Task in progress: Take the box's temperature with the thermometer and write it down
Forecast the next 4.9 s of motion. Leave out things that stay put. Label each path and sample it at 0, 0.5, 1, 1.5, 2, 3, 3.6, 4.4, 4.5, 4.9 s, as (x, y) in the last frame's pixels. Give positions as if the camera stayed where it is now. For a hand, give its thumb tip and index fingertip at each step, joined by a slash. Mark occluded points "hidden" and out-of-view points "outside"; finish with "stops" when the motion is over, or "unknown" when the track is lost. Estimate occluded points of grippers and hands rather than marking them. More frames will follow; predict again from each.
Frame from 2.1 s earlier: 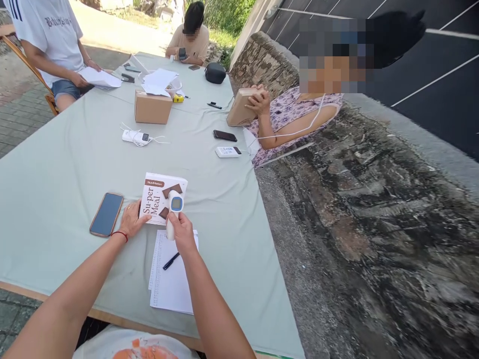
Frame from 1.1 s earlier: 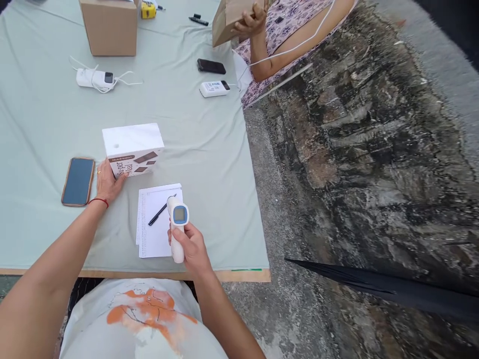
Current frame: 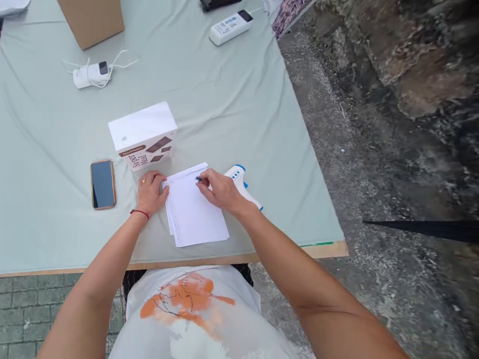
black pen: (203, 182) (199, 185) (192, 186) (190, 186) (189, 185) (187, 184) (187, 183) (183, 183) (178, 186) (182, 205)
right hand: (198, 184)/(199, 186) (180, 186)/(179, 185) (179, 188)/(177, 190) (179, 188)/(178, 190) (180, 188)/(179, 189) (181, 188)/(181, 189) (183, 187)/(182, 189) (185, 183)/(184, 184) (185, 183)/(183, 181) (206, 187)/(195, 176)

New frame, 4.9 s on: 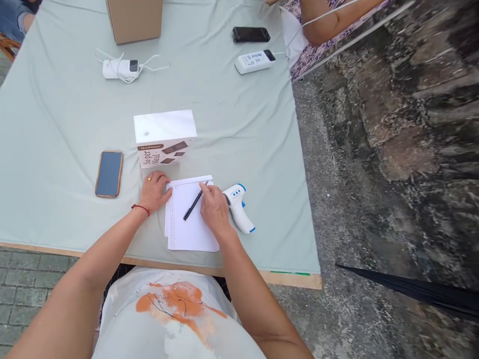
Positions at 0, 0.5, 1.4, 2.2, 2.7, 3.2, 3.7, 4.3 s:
white and blue infrared thermometer: (237, 206) (234, 202) (181, 178) (181, 180) (205, 198) (232, 197) (236, 206) (236, 206)
black pen: (195, 202) (186, 212) (186, 212) (186, 212) (186, 212) (186, 212) (188, 206) (186, 207)
left hand: (169, 189)/(169, 185) (154, 167)/(139, 147) (151, 161)/(148, 157) (158, 166)/(148, 156) (155, 164)/(141, 151) (163, 185)/(161, 188) (168, 189)/(170, 187) (172, 193)/(173, 189)
right hand: (207, 197)/(198, 184) (226, 213)/(237, 203) (177, 183)/(178, 188) (176, 184)/(177, 188) (198, 203)/(196, 203) (226, 205)/(236, 199) (205, 194)/(196, 188) (189, 197)/(190, 196)

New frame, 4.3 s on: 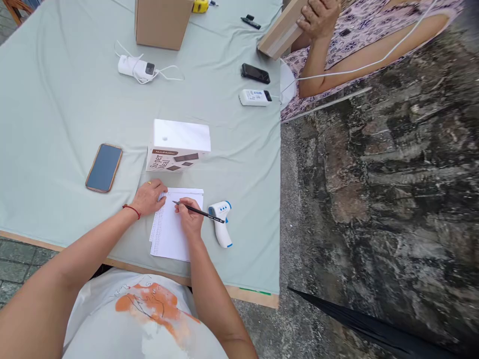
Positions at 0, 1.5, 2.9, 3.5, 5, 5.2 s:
black pen: (199, 211) (190, 204) (191, 207) (190, 208) (171, 218) (171, 218)
left hand: (164, 197)/(165, 193) (164, 198)/(167, 193) (165, 197)/(167, 193) (165, 197)/(167, 193) (153, 176)/(142, 159) (153, 172)/(149, 146)
right hand: (180, 204)/(181, 203) (174, 199)/(172, 201) (176, 200)/(174, 202) (176, 200)/(174, 202) (206, 212)/(207, 200) (209, 222)/(227, 213)

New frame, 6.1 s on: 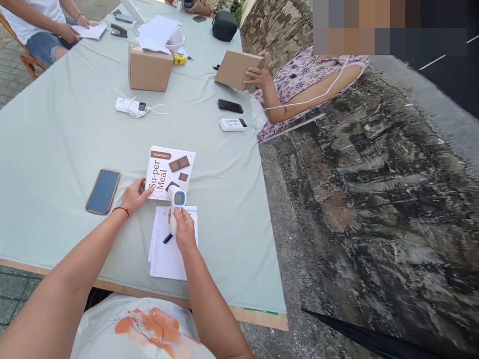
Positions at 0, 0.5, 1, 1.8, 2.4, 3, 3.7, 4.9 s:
white and blue infrared thermometer: (177, 207) (178, 206) (187, 219) (213, 226) (217, 234) stops
black pen: (169, 237) (169, 237) (169, 237) (169, 237) (176, 230) (192, 225) (185, 227) (188, 228)
left hand: (152, 188)/(148, 182) (153, 190)/(148, 182) (153, 191)/(145, 173) (147, 187)/(139, 193) (161, 213)/(163, 208) stops
right hand: (175, 208)/(172, 215) (177, 207)/(172, 214) (185, 222)/(178, 224) (207, 229)/(216, 226) (187, 221)/(179, 218) (174, 220)/(175, 220) stops

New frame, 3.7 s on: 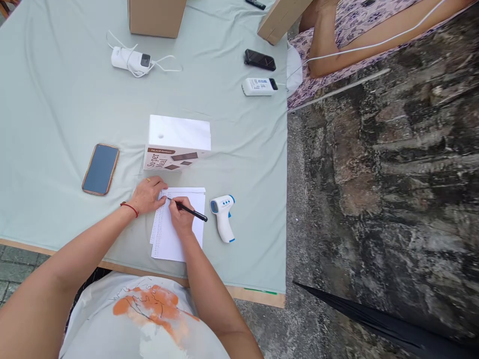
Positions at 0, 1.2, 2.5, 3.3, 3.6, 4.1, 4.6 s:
black pen: (189, 209) (191, 210) (191, 211) (192, 211) (197, 220) (183, 229) (178, 240)
left hand: (164, 196)/(165, 190) (164, 195)/(165, 190) (164, 196)/(165, 190) (164, 196)/(165, 189) (164, 196)/(165, 190) (150, 176)/(141, 157) unknown
right hand: (173, 201)/(173, 204) (176, 202)/(175, 203) (176, 203)/(175, 204) (177, 202)/(176, 205) (185, 201)/(184, 196) (196, 216)/(186, 202) (213, 217)/(227, 211)

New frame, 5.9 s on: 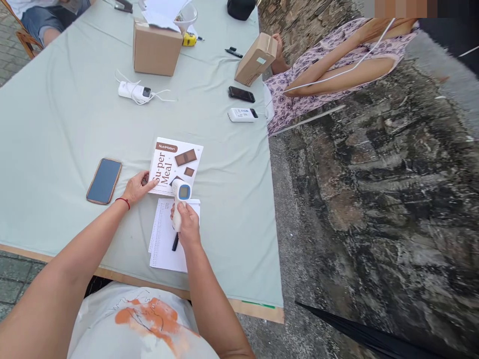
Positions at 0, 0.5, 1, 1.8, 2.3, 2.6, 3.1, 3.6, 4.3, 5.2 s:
white Super Meal box: (174, 169) (175, 168) (168, 156) (178, 161) stops
white and blue infrared thermometer: (180, 200) (180, 205) (206, 229) (210, 222) (212, 229) stops
black pen: (176, 241) (176, 241) (176, 241) (176, 241) (179, 230) (189, 230) (191, 218) (187, 218) stops
left hand: (157, 182)/(153, 177) (157, 185)/(153, 173) (153, 178)/(145, 163) (153, 180)/(144, 182) (160, 202)/(156, 198) (161, 206)/(158, 198) (163, 209)/(158, 200) stops
right hand: (179, 202)/(176, 208) (179, 206)/(175, 211) (201, 233)/(194, 234) (205, 226)/(216, 222) (186, 215)/(182, 207) (181, 216)/(182, 208) (173, 213)/(171, 212) stops

